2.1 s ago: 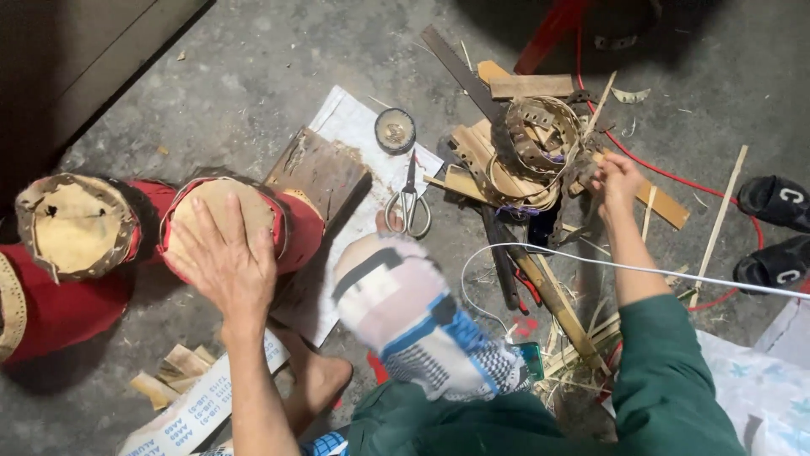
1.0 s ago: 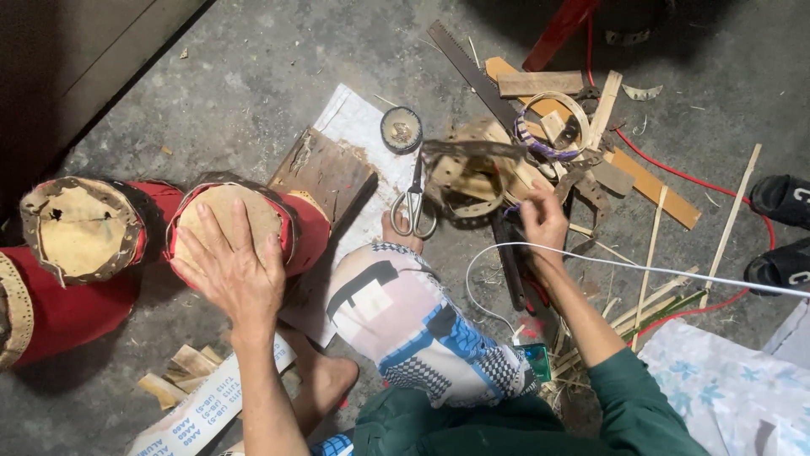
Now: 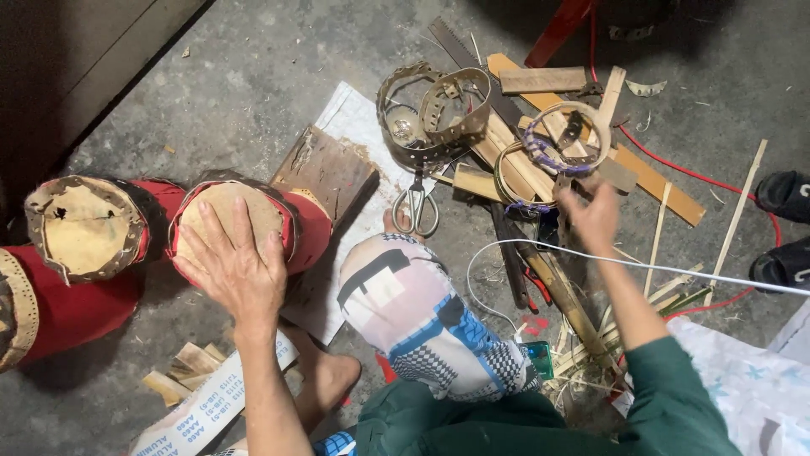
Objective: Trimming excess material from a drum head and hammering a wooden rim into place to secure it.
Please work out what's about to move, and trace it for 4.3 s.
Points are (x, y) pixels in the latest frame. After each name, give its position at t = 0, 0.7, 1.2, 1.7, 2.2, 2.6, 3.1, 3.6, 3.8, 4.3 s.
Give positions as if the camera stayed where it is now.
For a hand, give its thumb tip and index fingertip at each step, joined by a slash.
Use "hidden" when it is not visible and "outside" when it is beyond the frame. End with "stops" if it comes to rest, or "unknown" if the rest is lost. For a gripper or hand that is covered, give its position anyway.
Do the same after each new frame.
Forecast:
wide C-shaped perforated hide strip: (576, 190) (579, 203) (625, 187) (607, 165) (377, 104) (281, 152) (199, 226) (246, 158) (362, 119) (419, 162)
left hand: (274, 231)/(240, 198) (276, 234)/(242, 201) (269, 235)/(235, 203) (268, 235)/(235, 204) (266, 244)/(234, 220) (226, 254)/(161, 205) (167, 272)/(174, 263) (167, 284)/(162, 257) (214, 247)/(162, 235) (204, 246)/(169, 238)
right hand: (554, 192)/(584, 183) (542, 233)/(554, 222) (694, 167)/(671, 167) (697, 161)/(656, 157) (423, 205)/(404, 166) (354, 232)/(322, 204) (290, 250)/(263, 231) (321, 213)/(297, 189) (402, 186)/(389, 159) (518, 176)/(517, 169)

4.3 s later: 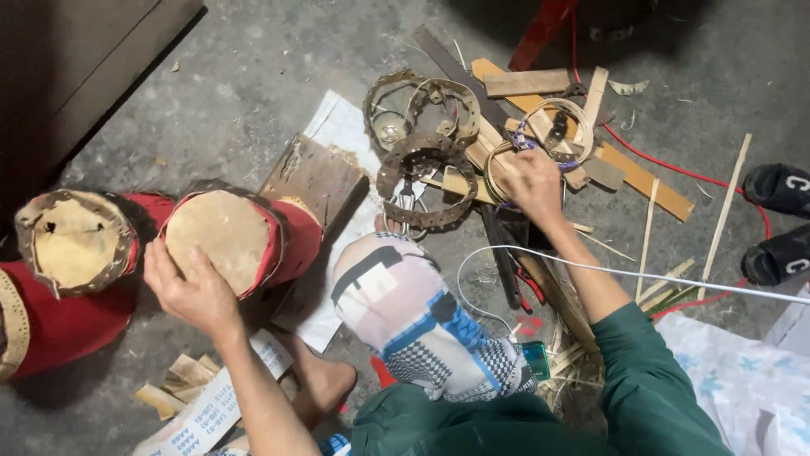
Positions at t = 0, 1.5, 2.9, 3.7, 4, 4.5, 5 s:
narrow perforated hide strip: (607, 21) (607, 21) hidden (270, 203) (212, 206) (172, 44) (249, 35)
thin bamboo hoop with purple binding: (516, 174) (483, 147) stops
left hand: (193, 246)/(157, 240) (192, 234)/(159, 227) (162, 247)/(130, 229) (88, 302)/(101, 252) (169, 293)/(69, 271) (469, 350)/(445, 322) (596, 283)/(594, 287)
right hand: (505, 169)/(503, 162) (567, 65)/(585, 40) (500, 229)/(486, 246) (262, 92)/(251, 113) (202, 176)/(172, 150) (144, 65)/(142, 62) outside/(228, 13)

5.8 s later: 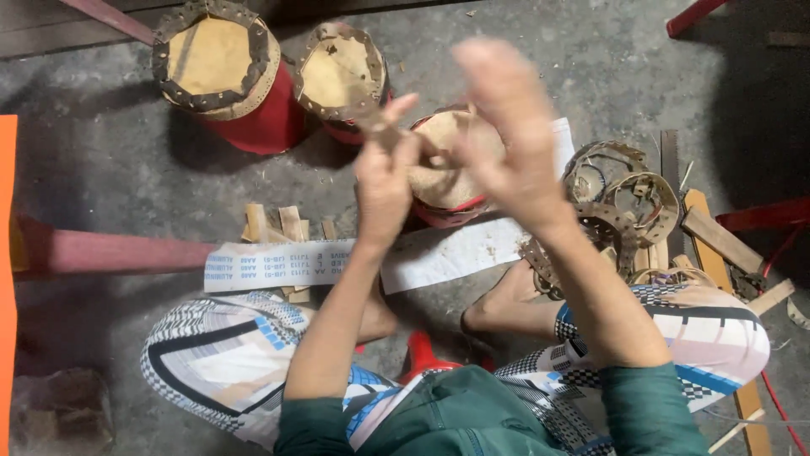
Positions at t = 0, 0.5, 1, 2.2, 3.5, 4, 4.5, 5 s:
narrow perforated hide strip: (399, 137) (434, 169) (454, 210) (453, 202) stops
left hand: (411, 135)/(409, 101) (371, 136)/(372, 106) (382, 137)/(368, 118) (405, 156)/(399, 145) (408, 155)/(406, 151) stops
right hand: (454, 128)/(469, 54) (521, 119)/(508, 110) (522, 124)/(521, 117) (497, 129)/(498, 117) (489, 132)/(493, 122) (484, 133)/(487, 118) stops

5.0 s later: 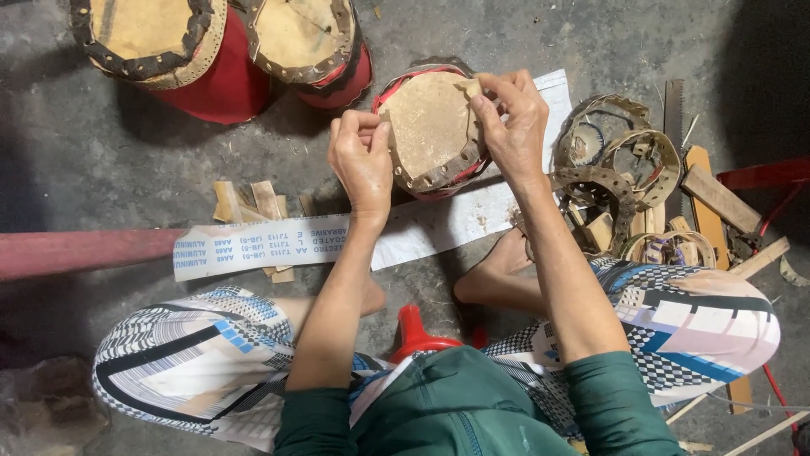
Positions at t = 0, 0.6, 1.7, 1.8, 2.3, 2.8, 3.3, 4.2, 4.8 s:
narrow perforated hide strip: (439, 175) (433, 160) (440, 105) (437, 102) (432, 76) stops
left hand: (387, 125)/(383, 124) (369, 123)/(341, 100) (399, 159)/(400, 137) (395, 163)/(390, 135) (392, 118)/(384, 103) (387, 116)/(380, 99) (383, 111)/(380, 99) (392, 170)/(387, 128) (401, 181)/(382, 122)
right hand: (472, 94)/(473, 80) (502, 88)/(512, 91) (501, 95)/(496, 86) (495, 95)/(492, 86) (469, 82)/(475, 66) (467, 87)/(472, 72) (467, 84)/(472, 69) (459, 87)/(471, 78) (457, 90)/(471, 83)

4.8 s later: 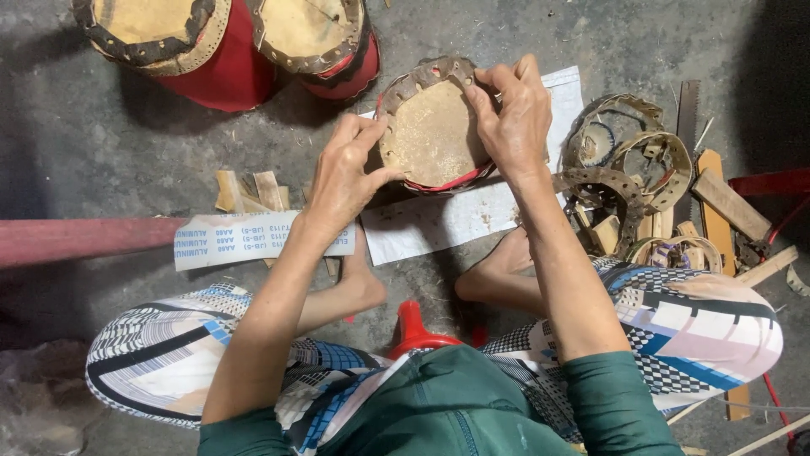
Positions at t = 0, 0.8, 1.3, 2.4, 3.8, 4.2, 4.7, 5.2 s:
narrow perforated hide strip: (437, 70) (433, 68) (433, 67) (442, 71) (468, 80) (470, 79) (480, 96) (455, 70)
left hand: (406, 179)/(388, 118) (413, 167)/(390, 117) (420, 170)/(399, 136) (413, 121)/(421, 99) (449, 114)/(470, 73) (448, 113)/(468, 72) (452, 119)/(480, 83) (442, 114)/(403, 125)
right hand: (467, 86)/(482, 79) (470, 84)/(484, 85) (470, 81)/(484, 82) (470, 87)/(486, 85) (482, 90)/(482, 81) (490, 110)/(484, 80) (489, 108)/(485, 82) (490, 103)/(485, 93)

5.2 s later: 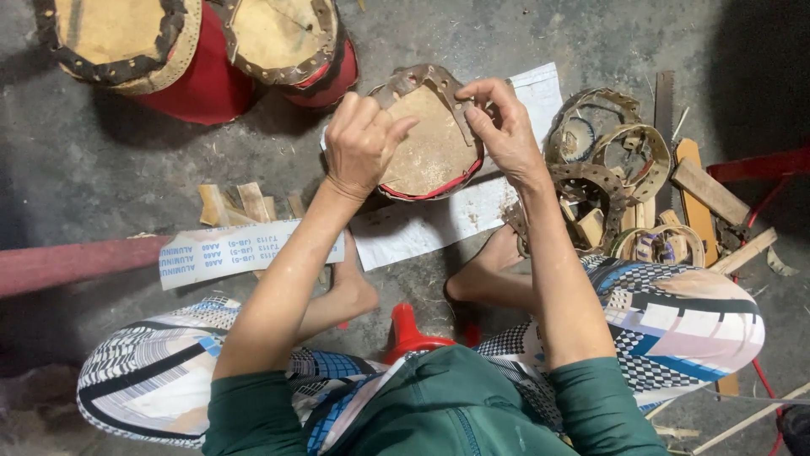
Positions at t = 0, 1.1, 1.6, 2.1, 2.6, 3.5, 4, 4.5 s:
narrow perforated hide strip: (428, 76) (414, 78) (419, 78) (411, 78) (412, 77) (413, 75) (420, 76) (432, 73)
left hand: (418, 121)/(380, 132) (379, 181)/(390, 151) (385, 181)/(395, 149) (376, 178)/(386, 146) (374, 177)/(384, 147) (370, 169)/(381, 150) (413, 136)/(408, 111) (411, 123)/(459, 112)

